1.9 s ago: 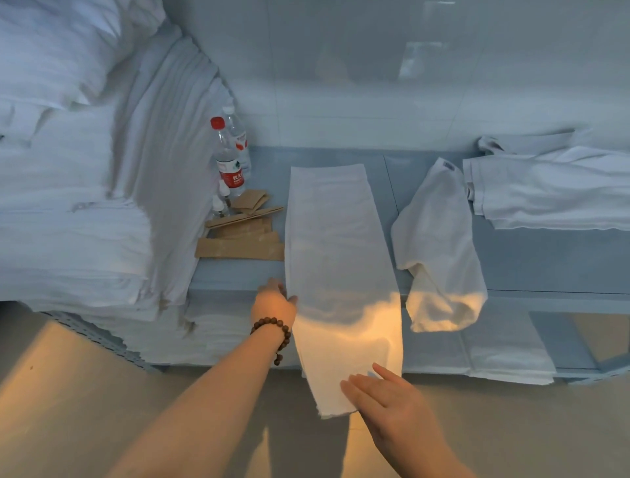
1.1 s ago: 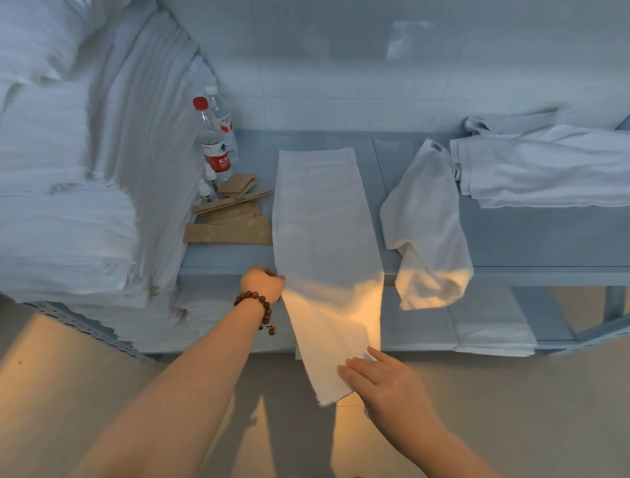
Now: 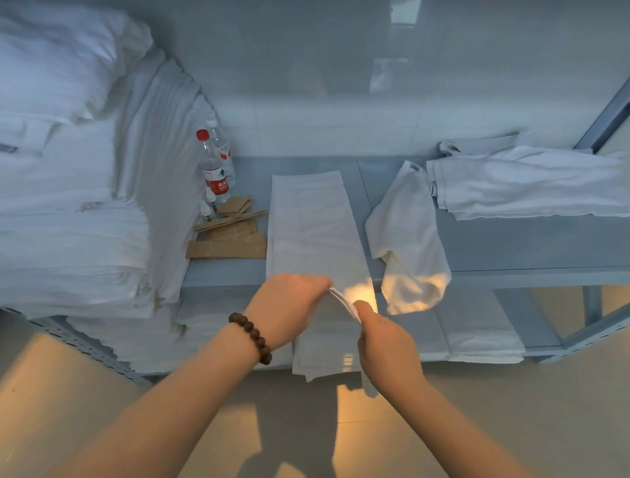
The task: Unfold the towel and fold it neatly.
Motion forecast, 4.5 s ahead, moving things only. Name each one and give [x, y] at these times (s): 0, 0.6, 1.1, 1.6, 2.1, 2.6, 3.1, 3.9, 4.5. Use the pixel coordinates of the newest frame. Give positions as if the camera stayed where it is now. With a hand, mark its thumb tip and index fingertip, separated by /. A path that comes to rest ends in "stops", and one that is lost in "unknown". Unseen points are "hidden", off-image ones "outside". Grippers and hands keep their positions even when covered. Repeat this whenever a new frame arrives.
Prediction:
white folded towel: [317, 261] [352, 259] [384, 274] [414, 271] [412, 271] [337, 239] [321, 246] stops
left hand: [328, 285]/[332, 280] [320, 251]/[327, 238] [362, 256]/[364, 243] [385, 247]/[376, 240] [341, 247]/[325, 241] [272, 184]/[270, 190] [273, 186]/[269, 191] [282, 205]/[278, 202] [283, 193]/[277, 192]
right hand: [370, 329]/[355, 308] [441, 285]/[438, 286] [475, 311]/[466, 289] [517, 275]/[521, 271] [505, 213]/[498, 215] [382, 166]/[382, 167] [342, 180]/[343, 182] [333, 199]/[337, 195] [336, 192]/[340, 188]

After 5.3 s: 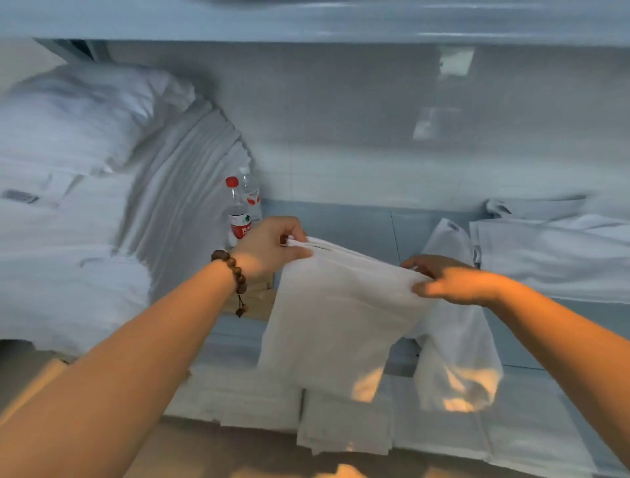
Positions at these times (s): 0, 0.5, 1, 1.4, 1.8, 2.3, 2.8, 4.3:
white folded towel: [337, 315] [327, 359] [342, 331] [349, 314] [347, 315] [347, 315] [346, 299] [336, 305]
left hand: [310, 252]/[302, 249] [274, 252]/[264, 253] [288, 247]/[285, 238] [310, 232]/[313, 231] [311, 248]/[317, 244] [348, 288]/[342, 269] [346, 274]/[342, 259] [288, 352]/[317, 332]
right hand: [410, 292]/[401, 279] [427, 283]/[436, 283] [413, 263]/[419, 261] [396, 243]/[394, 244] [385, 254]/[383, 253] [357, 287]/[370, 269] [353, 271]/[362, 257] [378, 362]/[350, 334]

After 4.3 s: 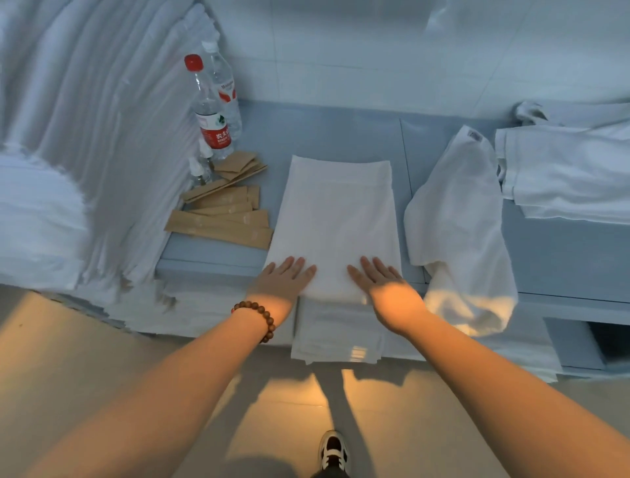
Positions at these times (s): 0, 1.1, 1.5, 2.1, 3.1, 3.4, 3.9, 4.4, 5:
white folded towel: [338, 229] [360, 194] [340, 209] [307, 144] stops
left hand: [279, 281]/[312, 259] [301, 180]/[299, 178] [300, 194]/[302, 196] [338, 230]/[332, 207] [324, 220]/[319, 195] [322, 213]/[317, 188] [329, 220]/[326, 195] [332, 220]/[334, 196] [319, 232]/[315, 207]
right hand: [383, 291]/[351, 260] [391, 201]/[396, 191] [382, 208]/[388, 202] [345, 228]/[347, 207] [333, 221]/[344, 197] [330, 214]/[341, 190] [337, 224]/[352, 200] [338, 222]/[340, 199] [359, 234]/[366, 211]

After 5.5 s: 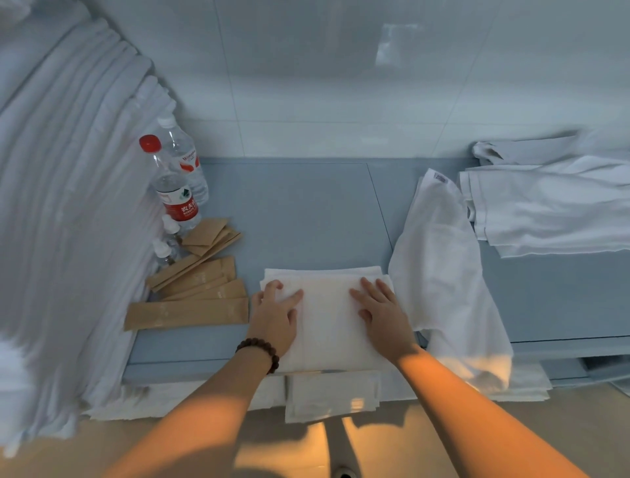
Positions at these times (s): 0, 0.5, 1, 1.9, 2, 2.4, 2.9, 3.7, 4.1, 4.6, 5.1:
white folded towel: [327, 319] [335, 321] [497, 277] outside [628, 288] [629, 297] stops
left hand: [291, 307]/[300, 290] [288, 295]/[295, 296] [396, 248]/[402, 253] [569, 273]/[573, 278] [568, 277]/[570, 280] [594, 283]/[575, 257] [629, 291]/[600, 262] [555, 291]/[517, 268] [477, 315]/[443, 295] [408, 333]/[387, 301] [450, 309]/[444, 279]
right hand: [365, 305]/[351, 286] [380, 303]/[364, 293] [499, 262]/[481, 249] outside/[629, 266] outside/[624, 269] [608, 284]/[596, 260] [626, 284]/outside [592, 282]/[575, 259] [506, 311]/[489, 284] [436, 339]/[442, 295] [471, 314]/[461, 301]

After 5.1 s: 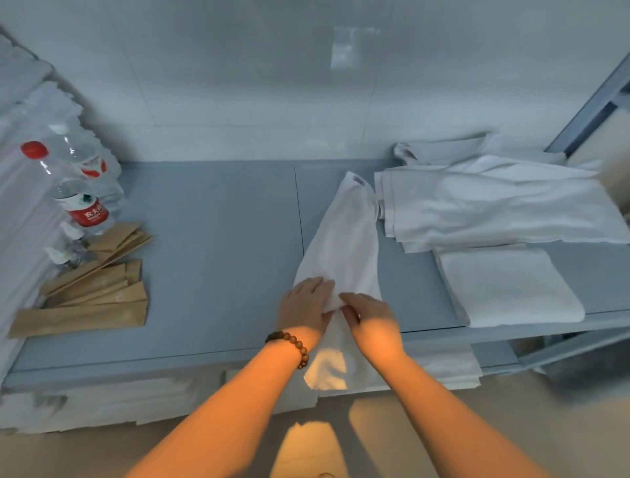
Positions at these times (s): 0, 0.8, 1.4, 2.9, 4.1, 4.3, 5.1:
crumpled white towel with label: [343, 276] [312, 266] [285, 269] [258, 278] [217, 276] [218, 284] [248, 284]
left hand: [332, 302]/[331, 274] [226, 201]/[234, 194] [219, 302]/[221, 286] [272, 281]/[264, 213] [182, 215]/[180, 218] [195, 241]/[183, 235] [242, 223]/[238, 235]
right hand: [346, 306]/[341, 294] [342, 255]/[338, 246] [335, 296]/[341, 271] [269, 261]/[259, 237] [271, 260]/[267, 257] [282, 247]/[274, 241] [265, 280]/[286, 229]

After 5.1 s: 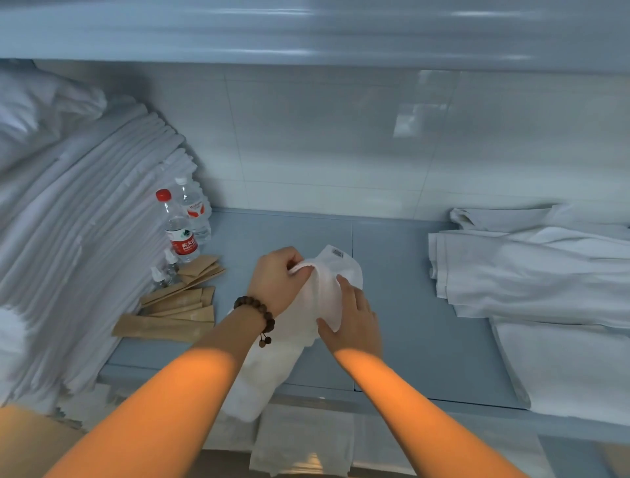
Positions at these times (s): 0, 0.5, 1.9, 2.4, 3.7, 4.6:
crumpled white towel with label: [300, 320] [282, 321] [290, 330] [290, 337] [300, 343] [300, 403]
left hand: [305, 266]/[300, 275] [288, 265]/[286, 271] [302, 241]/[315, 259] [317, 268]/[321, 273] [307, 299]/[298, 303] [277, 385]/[235, 402]
right hand: [316, 318]/[340, 276] [346, 300]/[342, 280] [310, 262]/[304, 261] [312, 260]/[312, 244] [322, 261]/[323, 257] [408, 276]/[403, 273]

